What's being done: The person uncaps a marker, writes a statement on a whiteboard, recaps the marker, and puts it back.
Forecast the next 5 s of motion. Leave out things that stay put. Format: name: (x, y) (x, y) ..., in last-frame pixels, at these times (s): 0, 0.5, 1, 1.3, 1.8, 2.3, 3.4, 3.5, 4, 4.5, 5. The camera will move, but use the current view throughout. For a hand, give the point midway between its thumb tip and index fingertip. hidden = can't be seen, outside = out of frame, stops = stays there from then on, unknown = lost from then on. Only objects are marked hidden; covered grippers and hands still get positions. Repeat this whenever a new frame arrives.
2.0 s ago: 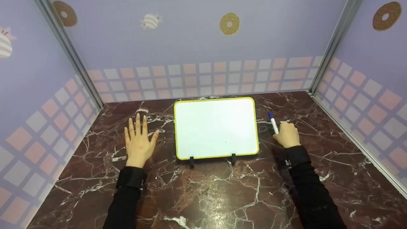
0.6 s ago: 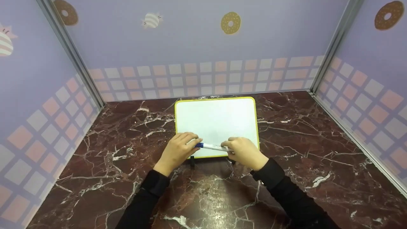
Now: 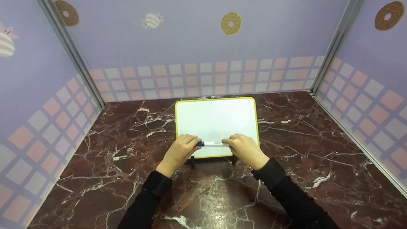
white marker with blue end: (215, 144) (216, 141) (221, 134) (221, 133) (220, 134) (220, 135) (213, 146) (213, 146) (217, 140) (220, 142) (217, 133)
blue marker cap: (200, 144) (199, 142) (176, 128) (158, 130) (152, 149) hidden (150, 154) stops
left hand: (199, 142) (198, 140) (176, 125) (156, 129) (149, 143) (149, 146) (208, 143) (207, 144) (207, 141) (210, 142) (174, 122)
right hand: (223, 141) (224, 137) (231, 131) (232, 131) (231, 131) (231, 132) (219, 140) (218, 141) (217, 133) (215, 137) (213, 129)

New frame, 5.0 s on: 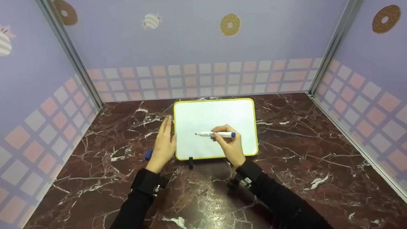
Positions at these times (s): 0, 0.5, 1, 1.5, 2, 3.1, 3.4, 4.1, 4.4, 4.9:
white marker with blue end: (216, 134) (204, 126) (202, 127) (202, 135) (204, 132) (209, 135) (209, 135) (209, 135) (215, 134) (214, 128)
left hand: (173, 123) (174, 132) stops
right hand: (211, 130) (195, 122) (193, 123) (194, 131) (196, 129) (201, 132) (202, 131) (201, 131) (207, 130) (206, 124)

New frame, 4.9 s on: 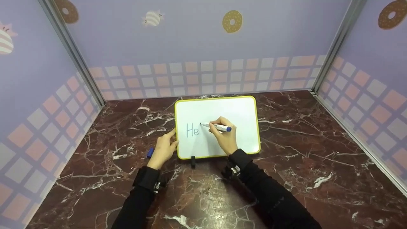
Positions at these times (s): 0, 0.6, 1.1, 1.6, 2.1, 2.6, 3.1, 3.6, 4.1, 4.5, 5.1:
white marker with blue end: (216, 127) (219, 132) (220, 126) (223, 134) (226, 131) (224, 132) (238, 129) (239, 130) (240, 131) (241, 130) (244, 128)
right hand: (208, 122) (211, 129) (212, 121) (216, 130) (218, 126) (217, 128) (231, 125) (230, 125) (233, 127) (234, 125) (238, 123)

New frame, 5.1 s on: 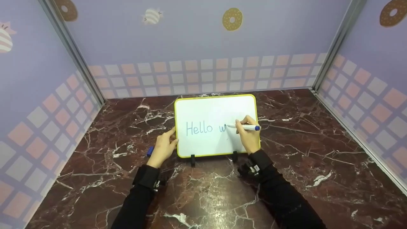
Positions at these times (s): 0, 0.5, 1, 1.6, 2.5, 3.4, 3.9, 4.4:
white marker with blue end: (244, 127) (246, 127) (245, 128) (251, 126) (254, 125) (257, 124) (263, 123) (261, 123)
right hand: (237, 122) (241, 122) (241, 123) (247, 121) (249, 119) (252, 120) (259, 119) (257, 120)

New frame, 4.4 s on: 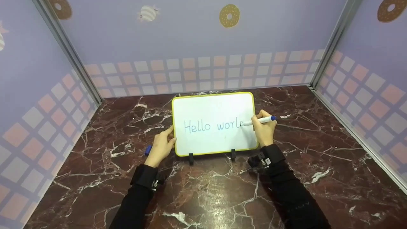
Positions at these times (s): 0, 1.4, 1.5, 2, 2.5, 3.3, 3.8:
white marker with blue end: (259, 121) (263, 120) (265, 119) (265, 118) (266, 119) (266, 120) (274, 117)
right hand: (255, 118) (259, 117) (261, 115) (260, 112) (262, 115) (263, 117) (271, 113)

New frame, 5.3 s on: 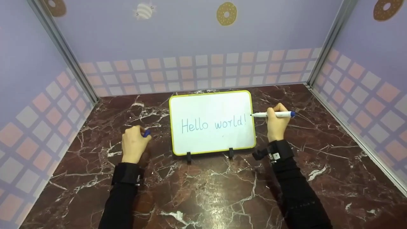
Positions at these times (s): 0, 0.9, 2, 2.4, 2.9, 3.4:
white marker with blue end: (273, 114) (233, 128) (222, 134) (221, 135) (213, 127) (208, 131)
blue marker cap: (146, 133) (192, 138) (201, 142) (200, 142) (192, 136) (193, 137)
left hand: (146, 131) (190, 136) (201, 138) (200, 139) (192, 133) (191, 134)
right hand: (269, 110) (228, 124) (215, 130) (213, 131) (216, 117) (205, 130)

